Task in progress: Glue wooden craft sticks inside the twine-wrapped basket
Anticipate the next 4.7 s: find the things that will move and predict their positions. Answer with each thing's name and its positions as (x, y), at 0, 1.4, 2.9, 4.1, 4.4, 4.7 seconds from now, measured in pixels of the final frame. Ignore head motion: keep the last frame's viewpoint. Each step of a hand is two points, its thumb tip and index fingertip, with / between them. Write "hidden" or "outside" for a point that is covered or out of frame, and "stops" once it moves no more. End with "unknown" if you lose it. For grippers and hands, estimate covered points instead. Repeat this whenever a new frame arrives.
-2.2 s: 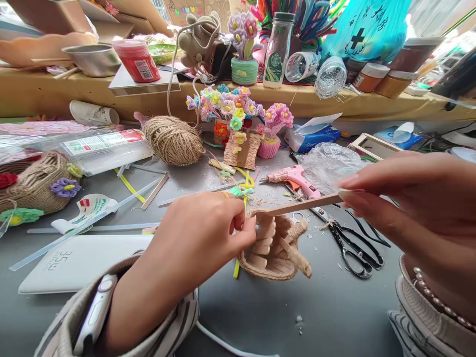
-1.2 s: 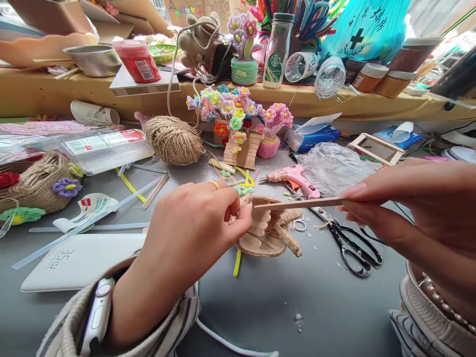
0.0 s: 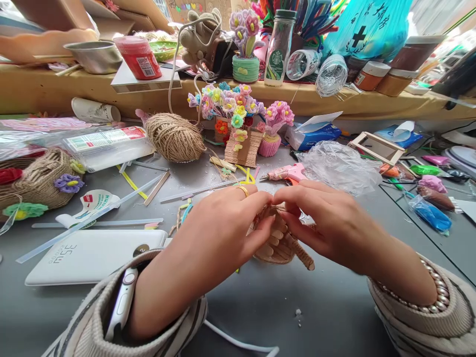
twine-wrapped basket: (274, 241) (277, 238) (277, 236) (277, 230) stops
left hand: (268, 216)/(267, 214) (275, 208)/(282, 203) (277, 210)/(278, 204) (275, 207)/(275, 202) stops
right hand: (286, 213)/(269, 205) (289, 213)/(276, 202) (283, 212)/(270, 188) (302, 185)/(307, 194) (304, 183)/(308, 193) (296, 197)/(299, 204)

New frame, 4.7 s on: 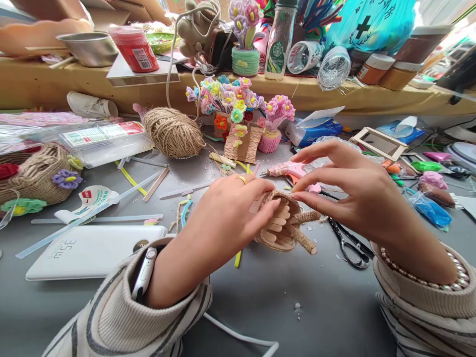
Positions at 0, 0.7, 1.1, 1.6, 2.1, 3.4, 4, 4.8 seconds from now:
twine-wrapped basket: (278, 224) (277, 223) (276, 224) (262, 223) (243, 229) (247, 239) stops
wooden craft stick: hidden (276, 197) (274, 198) (278, 198) (291, 185) (253, 222) (273, 209) (268, 209)
left hand: (277, 200)/(272, 195) (273, 201)/(267, 199) (273, 204)/(265, 202) (243, 215)/(234, 221) (223, 225)/(223, 217) (250, 222)/(259, 202) (250, 224)/(264, 202) (249, 224)/(263, 206)
right hand: (296, 192)/(300, 199) (291, 196)/(282, 201) (285, 197)/(283, 199) (311, 195)/(309, 193) (333, 177)/(340, 159) (265, 219)/(258, 222) (295, 200)/(284, 195) (297, 186)/(282, 189)

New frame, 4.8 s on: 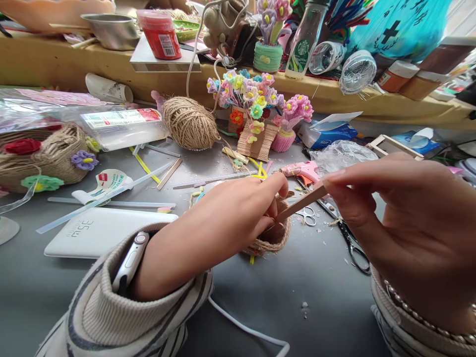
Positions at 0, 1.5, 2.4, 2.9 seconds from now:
twine-wrapped basket: (269, 232) (267, 236) (262, 222) hidden
wooden craft stick: (300, 204) (273, 217) stops
left hand: (268, 219)/(284, 203) (269, 218)/(269, 216) (250, 210)/(253, 206) unknown
right hand: (334, 184)/(319, 185) (281, 218)/(277, 222) (285, 221)/(274, 227) (290, 222)/(275, 225)

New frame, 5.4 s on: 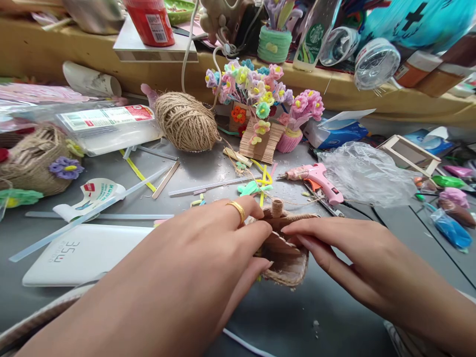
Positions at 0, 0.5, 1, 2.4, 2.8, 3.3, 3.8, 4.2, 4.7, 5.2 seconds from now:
twine-wrapped basket: hidden (279, 256) hidden (277, 271) (285, 261) (283, 211) (286, 222) (277, 231) (271, 230) (298, 271)
wooden craft stick: (284, 236) (286, 244) (288, 259) (287, 267) (294, 258) (291, 251) (288, 244) (286, 239) (350, 215) (354, 209)
right hand: (308, 241)/(285, 240) (310, 248)/(288, 249) (317, 271)/(293, 275) (333, 279)/(293, 282) (338, 277)/(293, 262) (300, 267)/(291, 241) (301, 278)/(296, 259) (294, 242)/(291, 235) (411, 207)/(460, 175) (399, 178)/(417, 172)

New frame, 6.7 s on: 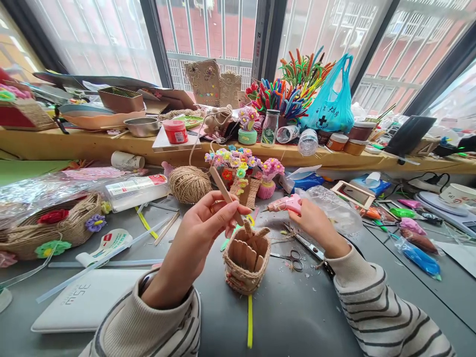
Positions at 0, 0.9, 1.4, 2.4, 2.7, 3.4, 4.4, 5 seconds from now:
wooden craft stick: (225, 193) (235, 214) (237, 208) (266, 217) (259, 220) (248, 222) stops
pink hot glue gun: (289, 204) (315, 177) (334, 178) (334, 181) (337, 189) (335, 191) (330, 193) (331, 192)
left hand: (241, 202)/(236, 203) (234, 196)/(243, 202) (235, 200)/(249, 207) (257, 224)/(253, 215) (255, 228)/(257, 217) (254, 226)/(253, 214) (250, 230)/(255, 213) (250, 229)/(254, 212)
right hand: (290, 212)/(294, 207) (307, 190)/(322, 189) (321, 193)/(339, 183) (322, 198)/(340, 187) (322, 203)/(340, 196) (319, 205)/(340, 203) (320, 208)/(343, 210) (324, 205)/(342, 207)

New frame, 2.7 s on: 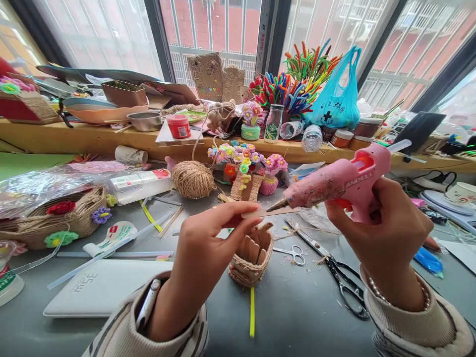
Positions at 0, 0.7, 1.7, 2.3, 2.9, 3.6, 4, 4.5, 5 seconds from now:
wooden craft stick: (264, 213) (253, 215) (252, 216) (251, 215) (250, 214) (249, 210) (249, 209) (249, 207) (250, 205)
left hand: (260, 221)/(261, 210) (259, 218)/(258, 206) (255, 223)/(261, 206) (255, 221)/(259, 204) (253, 217)/(256, 204) (251, 216)/(253, 201) (251, 214)/(252, 199) stops
right hand: (327, 197)/(346, 190) (324, 199)/(346, 197) (325, 202)/(348, 205) (329, 200)/(348, 201) (331, 198)/(349, 201) (332, 198)/(348, 199) (335, 198)/(352, 196) (340, 194)/(356, 193) (337, 194)/(354, 192)

